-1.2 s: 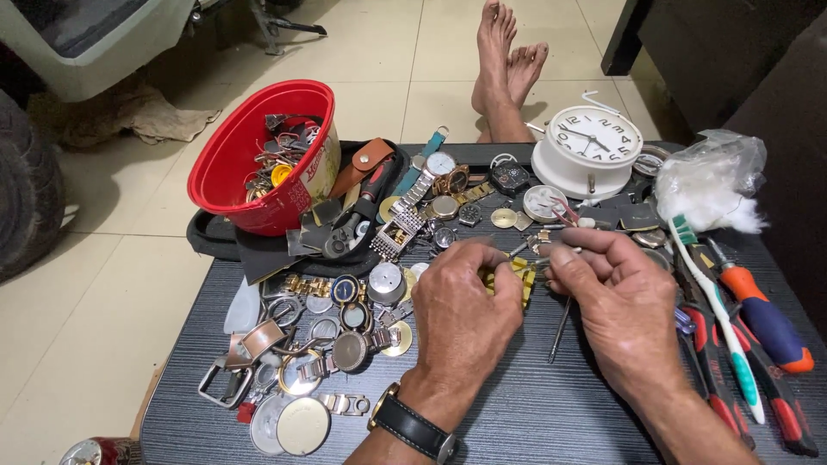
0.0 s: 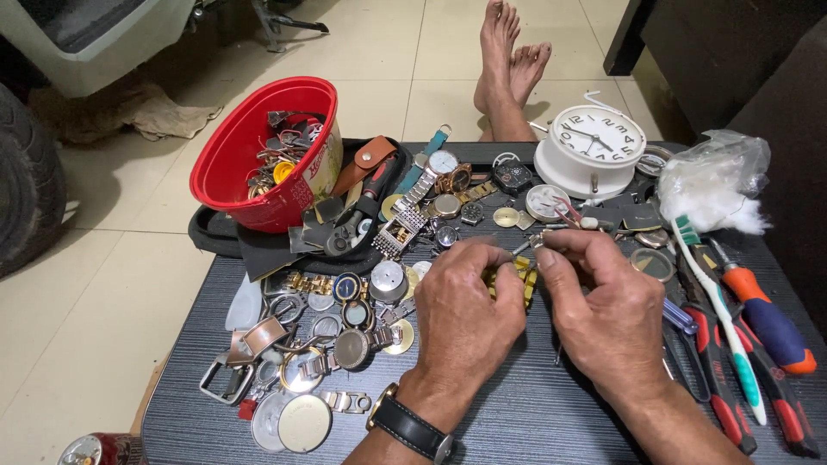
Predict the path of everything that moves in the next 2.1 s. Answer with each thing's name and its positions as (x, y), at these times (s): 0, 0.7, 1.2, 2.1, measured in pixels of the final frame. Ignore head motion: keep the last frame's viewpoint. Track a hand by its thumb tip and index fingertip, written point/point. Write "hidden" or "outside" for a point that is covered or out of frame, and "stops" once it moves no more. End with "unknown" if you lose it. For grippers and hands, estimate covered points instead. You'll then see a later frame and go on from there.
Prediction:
yellow-handled pliers: (521, 266) (528, 254) stops
short metal watch band piece: (539, 242) (543, 241) (548, 252) (551, 254)
small red-handled watch hammer: (570, 217) (570, 217) (570, 217) (590, 227)
left hand: (504, 274)/(506, 272) (530, 268)/(530, 266) stops
right hand: (545, 261)/(551, 241) (556, 250)/(561, 229) (626, 255)/(640, 269) (614, 257)/(626, 246)

